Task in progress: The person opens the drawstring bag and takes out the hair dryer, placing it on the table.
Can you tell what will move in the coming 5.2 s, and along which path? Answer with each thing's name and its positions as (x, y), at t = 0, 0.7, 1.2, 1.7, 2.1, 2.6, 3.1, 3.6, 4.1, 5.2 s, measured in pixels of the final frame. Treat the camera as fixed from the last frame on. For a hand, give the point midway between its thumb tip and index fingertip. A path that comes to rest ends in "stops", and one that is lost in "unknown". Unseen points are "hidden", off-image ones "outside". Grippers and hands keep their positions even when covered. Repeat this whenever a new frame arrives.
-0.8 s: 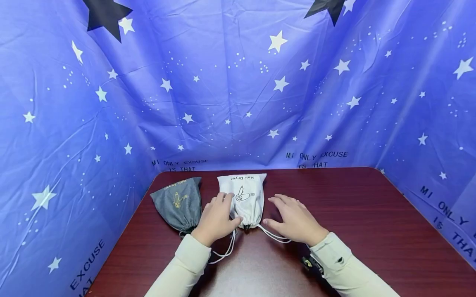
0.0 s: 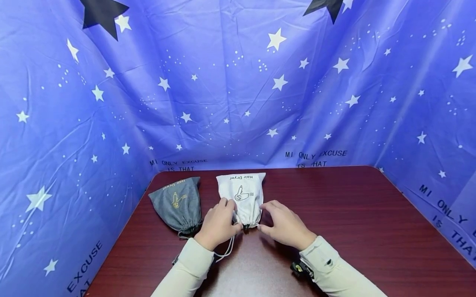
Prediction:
white drawstring bag: (242, 196) (243, 196) (243, 196) (244, 197) (244, 197) (244, 200) (246, 205) (248, 208) (252, 214) (258, 221)
left hand: (243, 220) (244, 222) (244, 221) (244, 222) (244, 224) (245, 228) (247, 230) (245, 215) (253, 215) (255, 247)
right hand: (265, 218) (261, 222) (259, 226) (260, 226) (262, 228) (264, 233) (266, 231) (272, 234) (278, 242) (288, 250)

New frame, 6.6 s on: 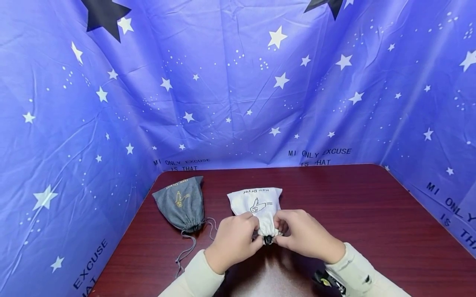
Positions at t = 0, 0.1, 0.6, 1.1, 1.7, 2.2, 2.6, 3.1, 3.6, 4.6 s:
left hand: (262, 236) (262, 231) (262, 211) (262, 212) (259, 213) (258, 212) (257, 211) (254, 209) (250, 207) (249, 211)
right hand: (283, 236) (282, 230) (278, 211) (277, 212) (279, 212) (281, 211) (283, 210) (287, 208) (289, 207) (293, 210)

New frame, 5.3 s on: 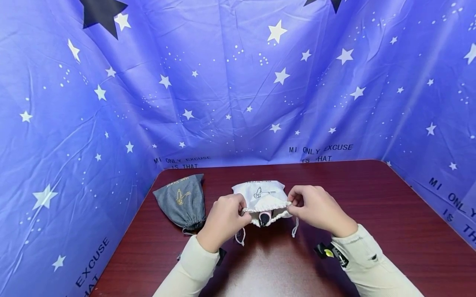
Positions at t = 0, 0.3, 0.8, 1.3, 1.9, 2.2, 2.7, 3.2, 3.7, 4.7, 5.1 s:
white drawstring bag: (263, 197) (262, 197) (262, 195) (263, 194) (264, 196) (266, 197) (266, 198) (267, 202) (265, 206) (271, 211) (271, 211)
pink hair dryer with black cord: (265, 218) (265, 218) (265, 217) (268, 217) (273, 222) (277, 225) (282, 228) (287, 231) (293, 232) (296, 233) (296, 229)
left hand: (250, 214) (249, 214) (247, 214) (250, 216) (255, 223) (259, 226) (265, 231) (272, 239) (280, 246) (256, 193) (256, 189)
right hand: (297, 207) (298, 206) (300, 205) (303, 204) (308, 205) (309, 206) (310, 207) (309, 206) (310, 205) (311, 233) (304, 235)

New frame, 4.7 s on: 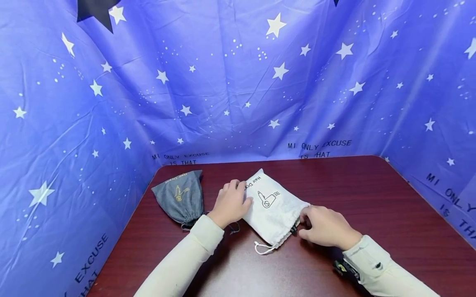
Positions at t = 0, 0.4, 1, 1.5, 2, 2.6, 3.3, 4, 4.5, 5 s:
pink hair dryer with black cord: (295, 229) (295, 225) (289, 219) (286, 215) (286, 215) (290, 216) (293, 218) (297, 219) (299, 218) (302, 217)
left hand: (254, 190) (255, 185) (252, 184) (246, 185) (246, 188) stops
right hand: (309, 229) (302, 231) (295, 224) (295, 218) (296, 217) (297, 217) (300, 219) (305, 224) (309, 226) (314, 230)

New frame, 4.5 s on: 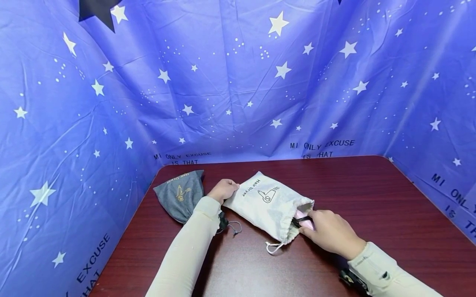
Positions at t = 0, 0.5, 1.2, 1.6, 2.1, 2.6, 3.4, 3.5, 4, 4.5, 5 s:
pink hair dryer with black cord: (302, 219) (305, 218) (307, 218) (308, 218) (310, 218) (312, 220) stops
right hand: (312, 227) (317, 231) (326, 235) (331, 236) (336, 238) (342, 243) (341, 243) (340, 241) (339, 245) (339, 247) (342, 250)

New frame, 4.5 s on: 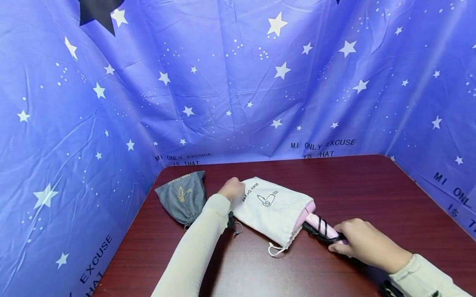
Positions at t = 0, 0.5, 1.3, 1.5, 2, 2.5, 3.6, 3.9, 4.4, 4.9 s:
pink hair dryer with black cord: (314, 221) (315, 222) (316, 224) (317, 224) (318, 225) (318, 225) (321, 226) (321, 227) (322, 227) (327, 226)
right hand: (340, 247) (343, 250) (344, 251) (344, 252) (347, 253) (347, 254) (348, 258) (348, 258) (348, 259) (354, 259)

